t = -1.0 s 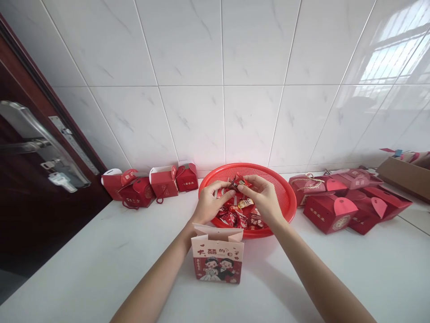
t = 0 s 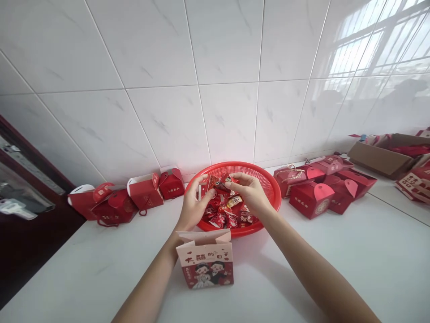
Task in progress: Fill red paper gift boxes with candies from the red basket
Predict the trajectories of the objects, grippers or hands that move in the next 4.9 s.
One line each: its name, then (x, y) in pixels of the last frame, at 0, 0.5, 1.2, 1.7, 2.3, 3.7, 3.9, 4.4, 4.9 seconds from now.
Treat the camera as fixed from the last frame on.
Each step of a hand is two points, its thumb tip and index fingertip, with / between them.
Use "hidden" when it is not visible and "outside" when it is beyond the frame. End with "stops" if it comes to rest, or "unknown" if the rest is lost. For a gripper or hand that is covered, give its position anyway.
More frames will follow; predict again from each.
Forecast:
wedding couple paper gift box: (206, 261) (206, 261) (206, 261) (206, 261) (206, 261) (216, 277) (216, 279) (219, 279) (220, 282)
bunch of red wrapped candies: (219, 184) (220, 184) (214, 181) (214, 183) (214, 183) (213, 238) (212, 248) (216, 252) (214, 256)
left hand: (213, 188)/(208, 176) (213, 186)/(205, 172) (206, 182)/(197, 172) (210, 184)/(202, 173) (213, 187)/(206, 169) (207, 273)/(213, 227) (207, 281)/(214, 228) (208, 289)/(220, 239) (212, 285)/(219, 243)
right hand: (224, 184)/(227, 179) (231, 177)/(234, 173) (226, 179)/(231, 176) (224, 181)/(229, 179) (223, 179)/(228, 177) (219, 231)/(211, 230) (217, 240)/(206, 245) (228, 243)/(210, 251) (227, 257)/(211, 268)

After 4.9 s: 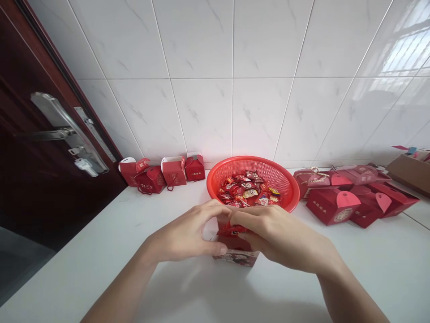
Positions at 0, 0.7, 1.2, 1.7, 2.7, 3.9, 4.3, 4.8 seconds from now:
wedding couple paper gift box: (236, 249) (237, 249) (238, 249) (237, 250) (218, 219) (230, 228) (231, 230) (230, 224)
bunch of red wrapped candies: (232, 229) (235, 230) (237, 230) (235, 240) hidden hidden hidden hidden
left hand: (230, 249)/(238, 220) (228, 249)/(239, 217) (228, 247)/(237, 220) (228, 247)/(237, 219) (212, 186)/(211, 186) (217, 194)/(216, 190) (217, 197)/(217, 190) (217, 191)/(218, 180)
right hand: (245, 231)/(231, 236) (235, 218)/(225, 222) (241, 229)/(229, 218) (242, 226)/(229, 232) (241, 198)/(235, 177) (244, 194)/(240, 191) (239, 190)/(243, 195) (239, 190)/(243, 193)

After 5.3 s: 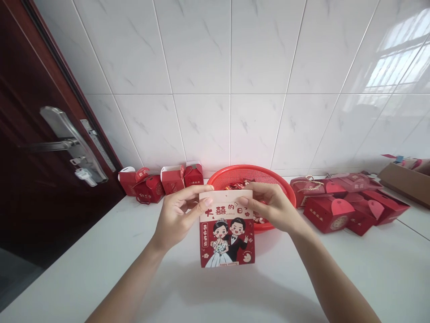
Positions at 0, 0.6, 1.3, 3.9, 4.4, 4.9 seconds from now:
wedding couple paper gift box: (227, 230) (229, 227) (244, 214) (421, 235) stops
red gift box with cord handles: hidden hidden hidden (149, 189) (160, 201) (176, 219)
left hand: (213, 199)/(213, 191) (213, 193)/(200, 212) (222, 201)/(227, 191) (144, 180)/(145, 175) unknown
right hand: (238, 201)/(250, 209) (244, 191)/(247, 202) (255, 184)/(264, 196) unknown

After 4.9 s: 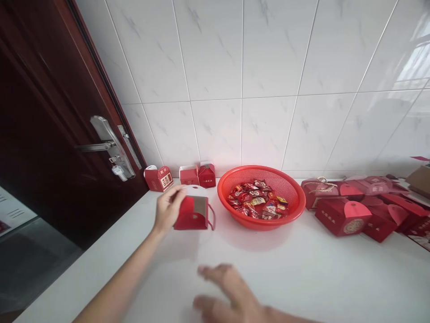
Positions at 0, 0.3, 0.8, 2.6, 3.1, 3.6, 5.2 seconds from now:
red gift box with cord handles: (192, 211) (233, 240) (241, 242) (234, 249) (236, 250) (232, 243) (241, 258)
left hand: (185, 189)/(186, 190) (231, 208)/(231, 207) (239, 218)/(243, 220) (213, 246)/(242, 224) (209, 255)/(241, 222) (214, 239)/(239, 217) (247, 239)/(253, 231)

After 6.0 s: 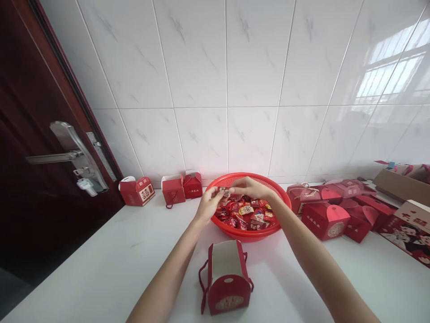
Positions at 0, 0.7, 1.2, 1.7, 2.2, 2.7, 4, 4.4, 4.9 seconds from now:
yellow wrapped candy: (246, 210) (246, 210) (246, 210) (248, 208) (237, 185) (233, 187) (232, 183) stops
left hand: (230, 190)/(225, 194) (225, 189)/(220, 192) (226, 188)/(222, 193) (227, 190)/(224, 187) (227, 192)/(230, 191) (235, 195)/(238, 199) (234, 192)/(232, 200) stops
right hand: (226, 192)/(234, 196) (239, 205)/(242, 199) (234, 185)/(240, 185) (249, 217)/(247, 208) (233, 191)/(241, 189) (230, 187)/(233, 185) (235, 180)/(238, 180) (235, 182)/(238, 182) (238, 171)/(237, 181)

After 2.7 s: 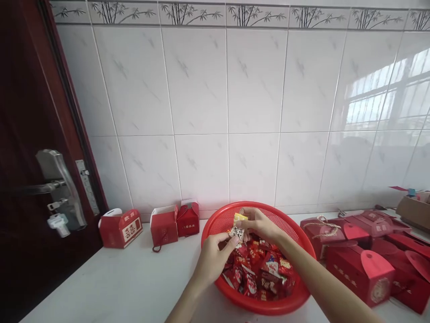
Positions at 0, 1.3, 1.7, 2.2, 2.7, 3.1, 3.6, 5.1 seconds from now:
yellow wrapped candy: (239, 227) (239, 224) (239, 224) (238, 222) (237, 222) (234, 224) (232, 223) (222, 221)
left hand: (241, 236)/(245, 241) (240, 232)/(238, 243) (237, 230)/(239, 237) (235, 229)/(236, 238) (233, 227)/(234, 232) (233, 227)/(231, 237) (230, 224)/(229, 230) (224, 221)/(221, 223)
right hand: (234, 225)/(238, 220) (241, 217)/(244, 215) (241, 218)/(244, 217) (245, 205)/(243, 217) (243, 219)/(248, 221) (244, 206)/(245, 216) (245, 262)/(239, 244) (243, 230)/(240, 228)

